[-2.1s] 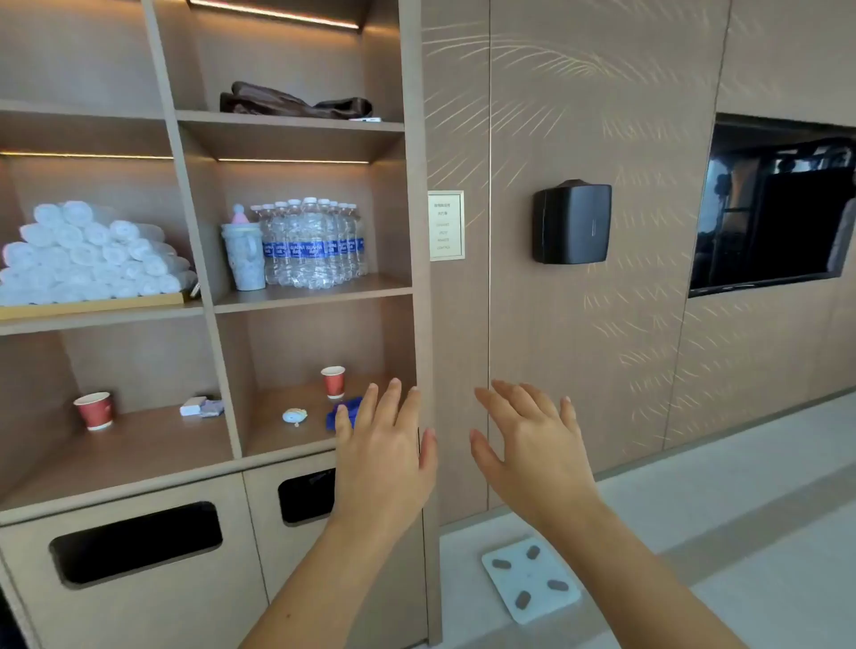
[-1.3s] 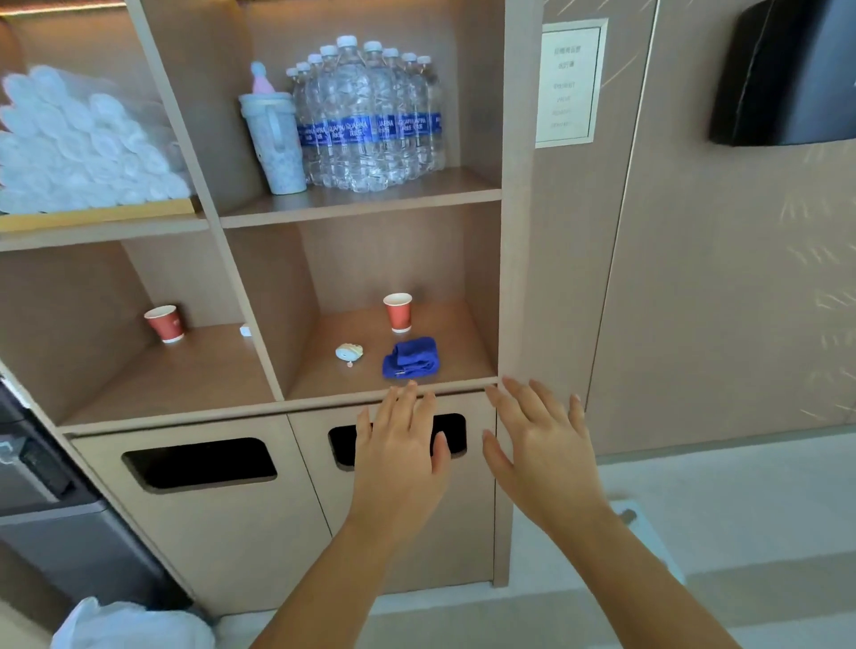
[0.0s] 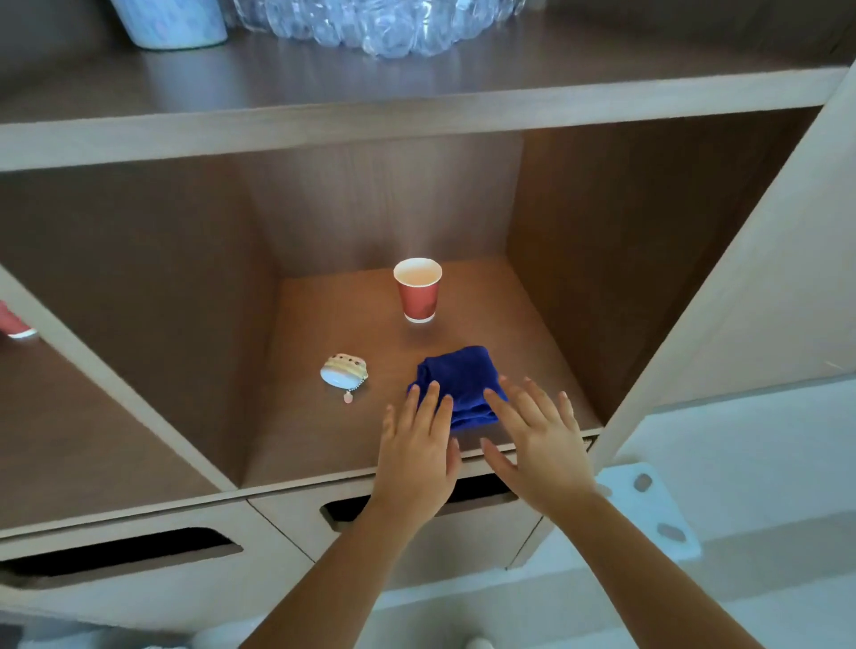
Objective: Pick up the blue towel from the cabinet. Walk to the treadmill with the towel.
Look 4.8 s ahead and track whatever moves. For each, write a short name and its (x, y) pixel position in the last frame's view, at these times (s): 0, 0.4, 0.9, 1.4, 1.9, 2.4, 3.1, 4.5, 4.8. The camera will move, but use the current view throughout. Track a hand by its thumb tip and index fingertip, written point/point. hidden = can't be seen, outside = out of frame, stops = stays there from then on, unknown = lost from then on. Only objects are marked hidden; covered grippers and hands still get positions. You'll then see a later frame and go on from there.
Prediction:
blue towel: (459, 385) (454, 386) (463, 414) (467, 429) (466, 433) (435, 435) (427, 457) hidden hidden
left hand: (452, 442)/(443, 412) (459, 427)/(450, 394) (471, 463)/(461, 415) (464, 470)/(460, 426) (459, 470)/(456, 424) (416, 459)/(412, 405) (372, 466)/(369, 412) unknown
right hand: (485, 439)/(489, 401) (469, 425)/(468, 385) (474, 459)/(478, 417) (497, 468)/(488, 411) (486, 456)/(477, 416) (431, 453)/(434, 416) (412, 453)/(427, 414) unknown

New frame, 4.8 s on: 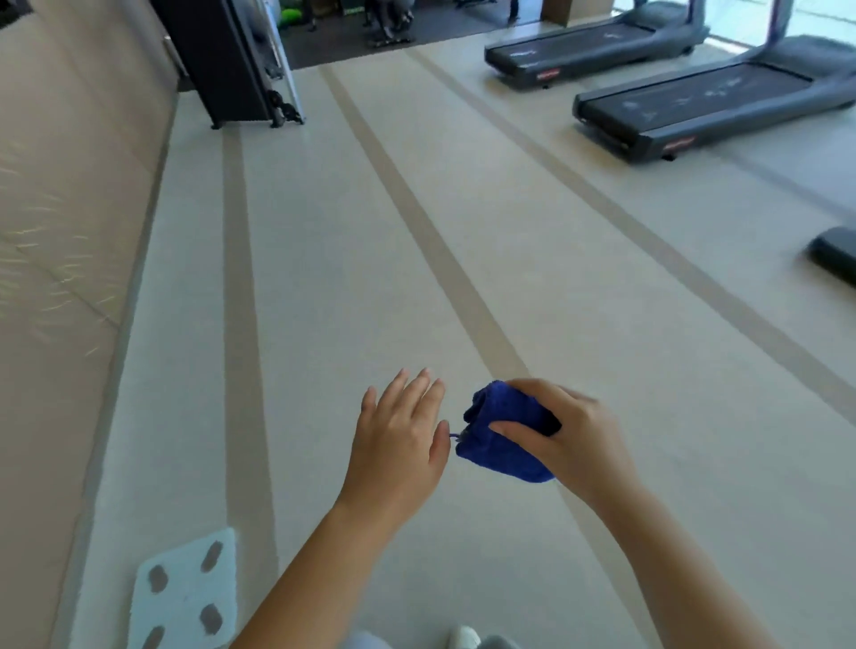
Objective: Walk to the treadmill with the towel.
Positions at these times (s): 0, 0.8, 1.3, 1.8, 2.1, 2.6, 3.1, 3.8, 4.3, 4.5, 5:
blue towel: (512, 431) (513, 198) (612, 122) (631, 76) (638, 42) (684, 25) (735, 2) outside outside outside outside
left hand: (438, 422)/(433, 395) (480, 184)/(486, 178) (570, 108)/(571, 108) (596, 71)/(596, 74) (602, 41)/(602, 44) (651, 26)/(651, 27) (706, 4)/(703, 9) outside outside outside outside
right hand: (496, 424)/(497, 391) (509, 191)/(518, 178) (608, 116)/(617, 106) (627, 71)/(634, 64) (636, 37)/(643, 31) (682, 20)/(689, 15) outside outside outside outside outside

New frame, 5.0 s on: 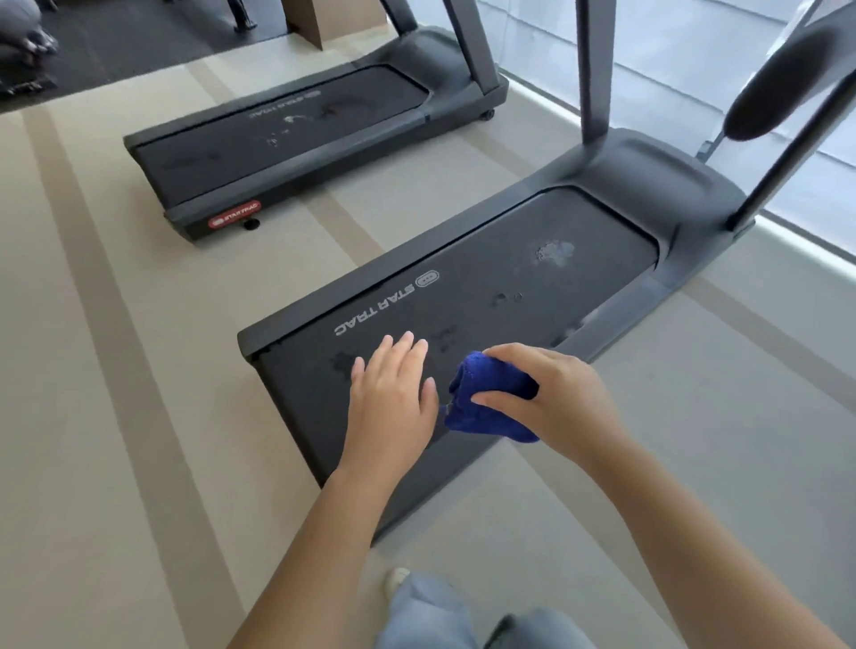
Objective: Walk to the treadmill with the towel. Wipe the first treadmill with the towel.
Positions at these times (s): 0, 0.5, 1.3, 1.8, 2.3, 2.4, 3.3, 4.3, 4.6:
blue towel: (494, 397) (439, 329) (391, 423) (339, 399) (363, 431) (363, 432) (378, 439) (355, 417) (377, 442)
left hand: (423, 379)/(418, 343) (357, 382)/(341, 370) (355, 455)/(344, 446) (339, 450)/(323, 447) stops
right hand: (476, 390)/(481, 354) (428, 331)/(418, 307) (386, 426)/(380, 413) (340, 406)/(337, 394) (361, 443)/(355, 434) (353, 442)/(344, 429) (369, 456)/(362, 440) (348, 436)/(344, 420) (370, 461)/(362, 442)

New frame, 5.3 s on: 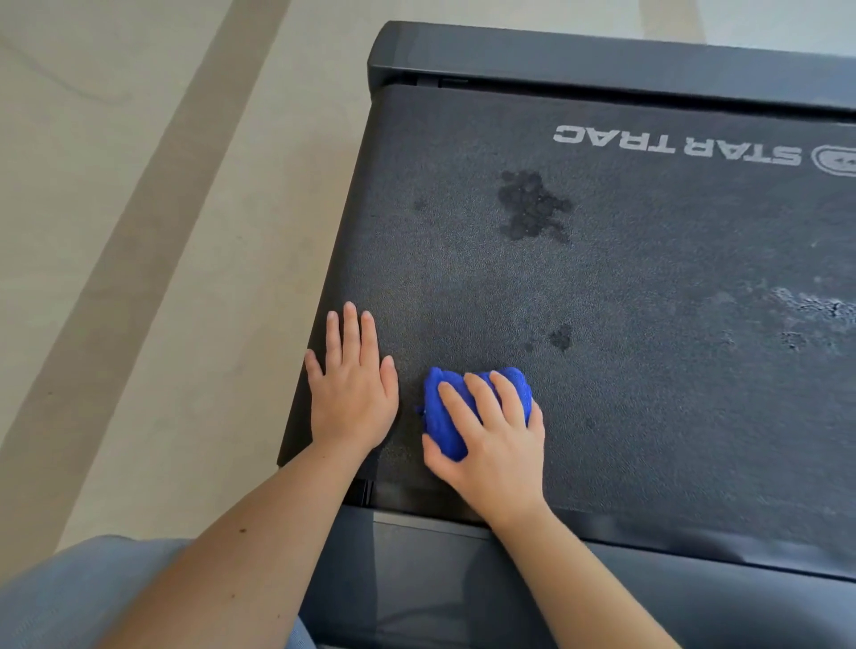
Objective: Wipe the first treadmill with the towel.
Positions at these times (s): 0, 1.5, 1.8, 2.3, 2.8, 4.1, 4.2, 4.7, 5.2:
blue towel: (477, 415) (489, 401) (454, 347) (399, 318) (352, 392) (424, 250) (413, 213) (391, 202) (408, 109)
left hand: (386, 354)/(363, 320) (384, 351)/(360, 306) (356, 366)/(349, 319) (309, 404)/(300, 356) (279, 400)/(279, 352) (370, 274)/(346, 236) (368, 272)/(348, 237) (369, 270)/(348, 232) (368, 269)/(348, 227)
right hand: (431, 428)/(449, 388) (445, 417)/(455, 380) (402, 363)/(425, 330) (351, 330)/(371, 299) (310, 416)/(319, 375) (384, 265)/(398, 236) (378, 227)/(389, 204) (362, 225)/(367, 203) (369, 129)/(382, 102)

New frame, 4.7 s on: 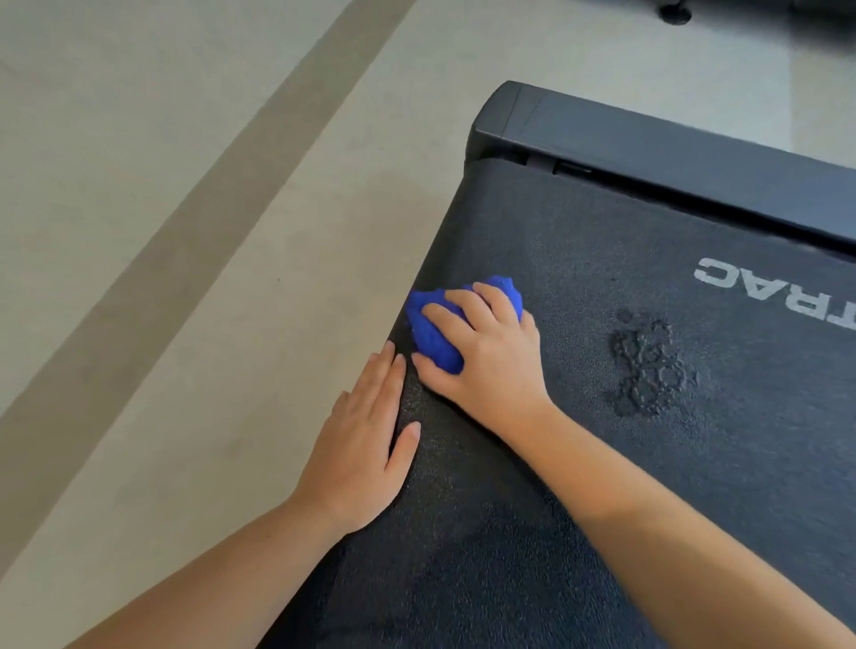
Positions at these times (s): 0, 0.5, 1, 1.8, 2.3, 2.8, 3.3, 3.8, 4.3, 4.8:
blue towel: (464, 322) (509, 196) (521, 210) (566, 231) (571, 408) (552, 568) (570, 346) (556, 562) (651, 381) (646, 509)
left hand: (415, 420)/(399, 350) (415, 423)/(401, 349) (416, 425)/(402, 350) (417, 425)/(401, 351) (412, 411)/(398, 344) (418, 424)/(403, 365) (443, 451)/(421, 387) stops
right hand: (419, 348)/(432, 312) (456, 212)/(478, 180) (476, 214)/(493, 181) (519, 229)/(539, 202) (515, 419)/(538, 384) (483, 582)/(514, 531) (516, 355)/(537, 322) (495, 588)/(514, 524) (581, 388)/(612, 355) (579, 512)/(605, 469)

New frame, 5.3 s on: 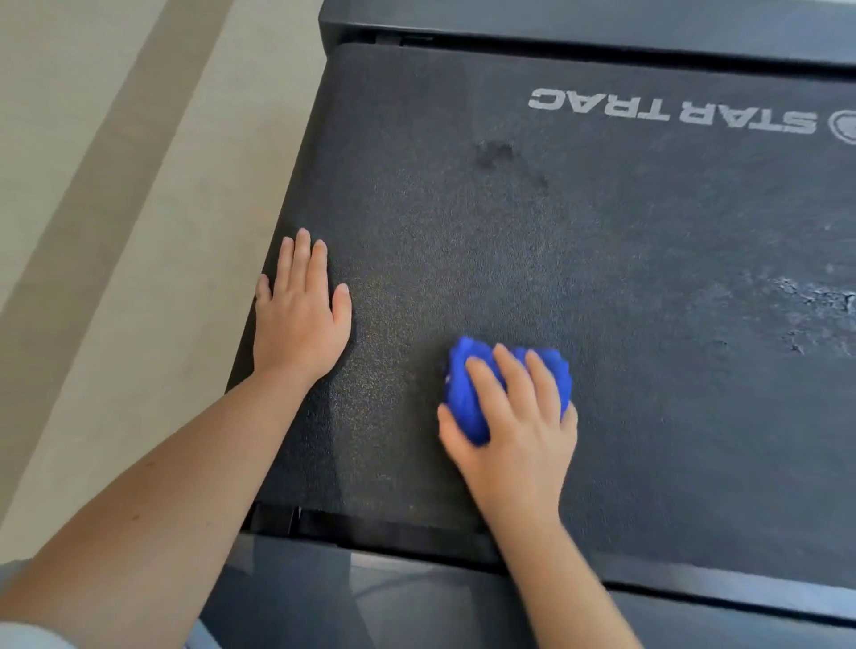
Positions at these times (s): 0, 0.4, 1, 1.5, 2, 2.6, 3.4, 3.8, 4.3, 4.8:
blue towel: (507, 388) (495, 348) (475, 340) (458, 144) (402, 202) (453, 234) (454, 130) (440, 58) (462, 112) (496, 158)
left hand: (337, 281)/(314, 238) (337, 281)/(315, 238) (337, 280)/(315, 239) (338, 276)/(315, 238) (340, 281)/(317, 249) (343, 282)/(319, 250) (390, 192)/(370, 146) (397, 177)/(371, 148) (395, 186)/(369, 156) (391, 186)/(367, 143)
right hand: (450, 402)/(474, 368) (441, 358)/(462, 324) (420, 353)/(441, 317) (406, 160)/(426, 133) (356, 220)/(370, 197) (410, 254)/(422, 225) (410, 140)/(422, 106) (399, 64)/(408, 38) (420, 125)/(437, 101) (452, 172)/(471, 156)

